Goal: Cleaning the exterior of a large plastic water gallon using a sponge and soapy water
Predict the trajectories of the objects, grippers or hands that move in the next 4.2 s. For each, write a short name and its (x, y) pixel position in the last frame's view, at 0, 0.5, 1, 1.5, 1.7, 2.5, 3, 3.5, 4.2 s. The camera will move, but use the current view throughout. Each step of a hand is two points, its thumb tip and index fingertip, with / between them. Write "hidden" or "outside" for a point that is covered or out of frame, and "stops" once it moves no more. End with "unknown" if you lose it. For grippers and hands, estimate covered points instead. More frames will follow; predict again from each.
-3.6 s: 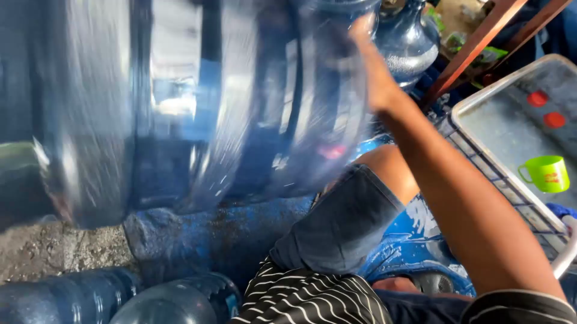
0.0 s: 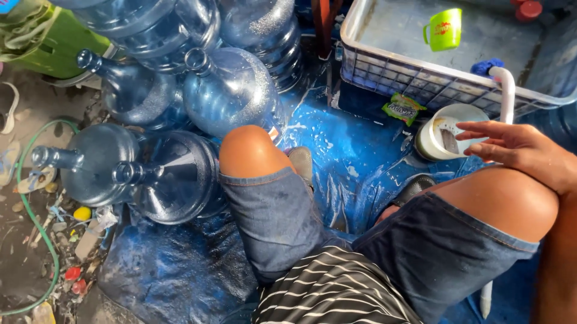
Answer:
large blue plastic water gallon: hidden hidden (423, 75) (370, 142) (367, 142) (370, 137) (359, 140) (356, 145) (354, 145)
red bottle cap: hidden hidden (366, 6) (357, 125) (356, 141) (355, 152) (353, 142) hidden hidden
right hand: (475, 151)/(458, 131) (496, 158)/(485, 132) (575, 174)/outside (414, 144)/(417, 130) (406, 134)/(408, 118) (411, 114)/(406, 102) (397, 128)/(396, 115) (388, 123)/(386, 110) (386, 123)/(386, 111)

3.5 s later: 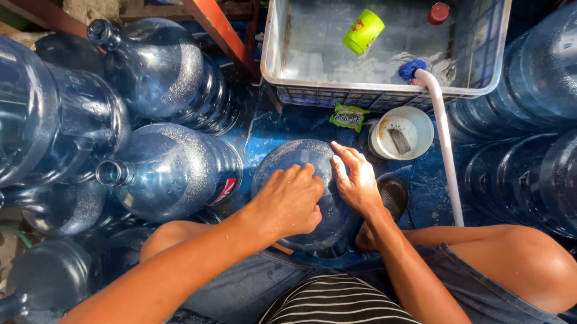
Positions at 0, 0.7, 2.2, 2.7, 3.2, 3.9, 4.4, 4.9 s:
large blue plastic water gallon: (307, 195) (304, 197) (305, 196) (303, 195) (307, 192) (315, 180) (305, 170) (309, 168)
red bottle cap: hidden hidden hidden hidden (311, 189) (301, 17) stops
worn brown sponge: (398, 140) (398, 140) (398, 140) (398, 140) (398, 140) (402, 137) (396, 131) (368, 157)
left hand: (313, 210)/(307, 194) (314, 214)/(315, 199) (312, 211)/(300, 205) (314, 203)/(312, 195) (324, 196)/(314, 185) (327, 197)/(312, 162) (301, 159)/(293, 167) (300, 120)/(304, 127)
right hand: (334, 158)/(329, 141) (333, 160)/(330, 143) (331, 160)/(332, 145) (332, 158)/(334, 144) (331, 158)/(334, 146) (401, 139)/(407, 134) (392, 140)/(402, 133) (374, 178)/(369, 158)

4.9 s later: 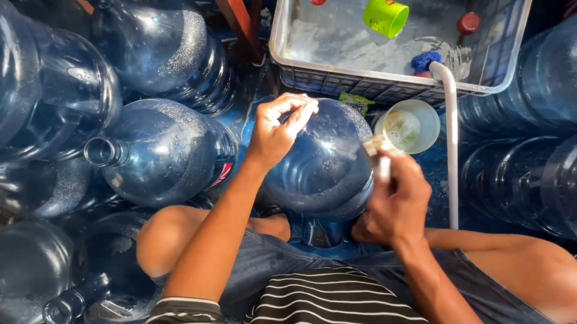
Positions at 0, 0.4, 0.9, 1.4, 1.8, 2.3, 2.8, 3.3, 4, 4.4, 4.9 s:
large blue plastic water gallon: (317, 157) (315, 158) (318, 163) (319, 165) (317, 161) (325, 163) (329, 158) (327, 156) (331, 163) (328, 165) (323, 169)
worn brown sponge: (377, 149) (322, 143) (324, 114) (334, 119) (332, 147) (309, 156) (294, 166) (343, 161) (316, 168) (312, 160) (310, 164)
left hand: (312, 107)/(315, 114) (300, 102)/(311, 94) (309, 112)/(319, 91) (309, 109)/(318, 91) (305, 102)/(315, 105) (327, 107)/(330, 113) (331, 98)/(331, 106) (322, 99)/(325, 111) (325, 111)/(325, 118) (328, 105)/(339, 113) (324, 109)/(340, 109)
right hand: (382, 171)/(379, 150) (320, 149)/(326, 131) (327, 128)/(322, 106) (344, 133)/(330, 110) (348, 164)/(320, 142) (320, 164)/(295, 162) (303, 172)/(293, 168) (363, 190)/(339, 158) (336, 192)/(317, 171) (336, 159)/(312, 161) (335, 159)/(315, 161)

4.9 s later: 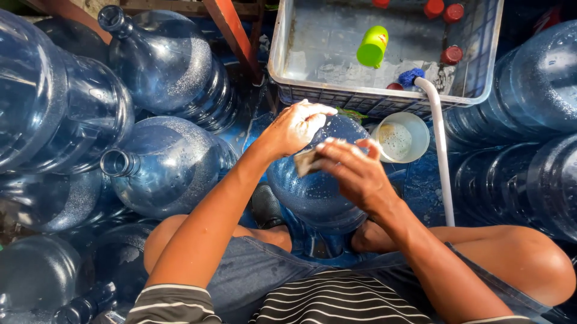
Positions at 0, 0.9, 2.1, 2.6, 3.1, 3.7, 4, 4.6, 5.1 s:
large blue plastic water gallon: (320, 171) (317, 176) (313, 176) (319, 179) (312, 177) (309, 167) (314, 163) stops
worn brown sponge: (307, 162) (315, 159) (328, 153) (330, 127) (340, 133) (336, 181) (321, 173) (345, 177) (352, 165)
left hand: (320, 114)/(334, 114) (318, 118)/(331, 108) (309, 120)/(327, 93) (318, 128)/(338, 100) (302, 119)/(324, 94) (301, 104)/(306, 102) (308, 93)/(315, 92) (300, 90)/(305, 84) (297, 87)/(305, 87)
right hand: (332, 159)/(313, 161) (334, 160)/(311, 158) (331, 149)/(320, 133) (326, 135)/(316, 131) (349, 153)/(337, 129) (349, 197)/(326, 181) (337, 186)/(312, 171) (350, 185)/(339, 175) (362, 181)/(345, 164)

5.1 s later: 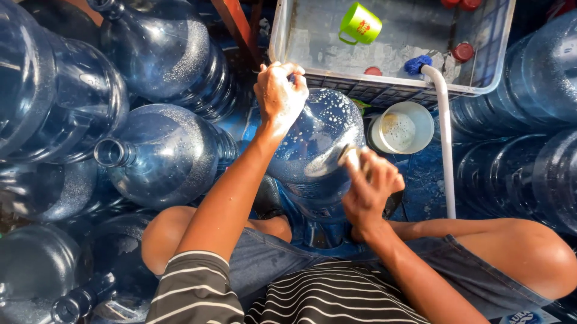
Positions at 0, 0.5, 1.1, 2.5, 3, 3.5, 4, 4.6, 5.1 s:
large blue plastic water gallon: (314, 153) (318, 151) (318, 151) (310, 153) (307, 163) (309, 164) (308, 155) (293, 157) (299, 162)
worn brown sponge: (350, 157) (349, 142) (292, 156) (326, 176) (352, 149) (412, 129) (400, 133) (384, 132) (388, 150)
left hand: (295, 76)/(303, 76) (294, 71)/(302, 77) (295, 70)/(300, 77) (283, 77)/(290, 85) (285, 92)/(293, 98) (292, 103)/(299, 105) (292, 113)/(291, 104) (276, 112)/(270, 102) (278, 112)/(265, 106)
right hand: (360, 172)/(343, 155) (361, 160)/(339, 137) (302, 169)/(279, 158) (338, 190)/(317, 181) (363, 172)/(345, 148) (415, 146)/(414, 121) (398, 138)/(404, 135) (386, 137)/(393, 139) (393, 148)/(395, 138)

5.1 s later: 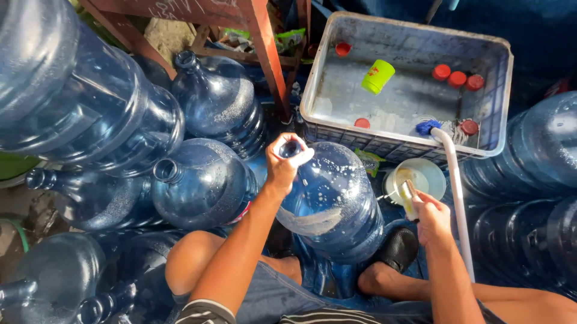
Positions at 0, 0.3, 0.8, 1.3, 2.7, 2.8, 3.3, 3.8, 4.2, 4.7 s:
worn brown sponge: (409, 200) (406, 185) (336, 191) (346, 179) (344, 182) (345, 181) (346, 185) (338, 171) (340, 159) (358, 159)
left hand: (314, 153)/(303, 147) (320, 151)/(310, 142) (322, 157)/(318, 141) (320, 154)/(316, 146) (319, 156)/(314, 150) (320, 157)/(314, 150) (328, 157)/(322, 152) (328, 155)/(317, 151) (336, 167)/(329, 159) (336, 166)/(329, 160)
right hand: (415, 198)/(417, 189) (412, 195)/(418, 173) (351, 228)/(333, 197) (355, 215)/(344, 183) (351, 217)/(342, 187) (350, 216)/(343, 187) (331, 214)/(339, 186) (338, 203)/(344, 168) (353, 184)/(335, 157) (376, 178)/(356, 153)

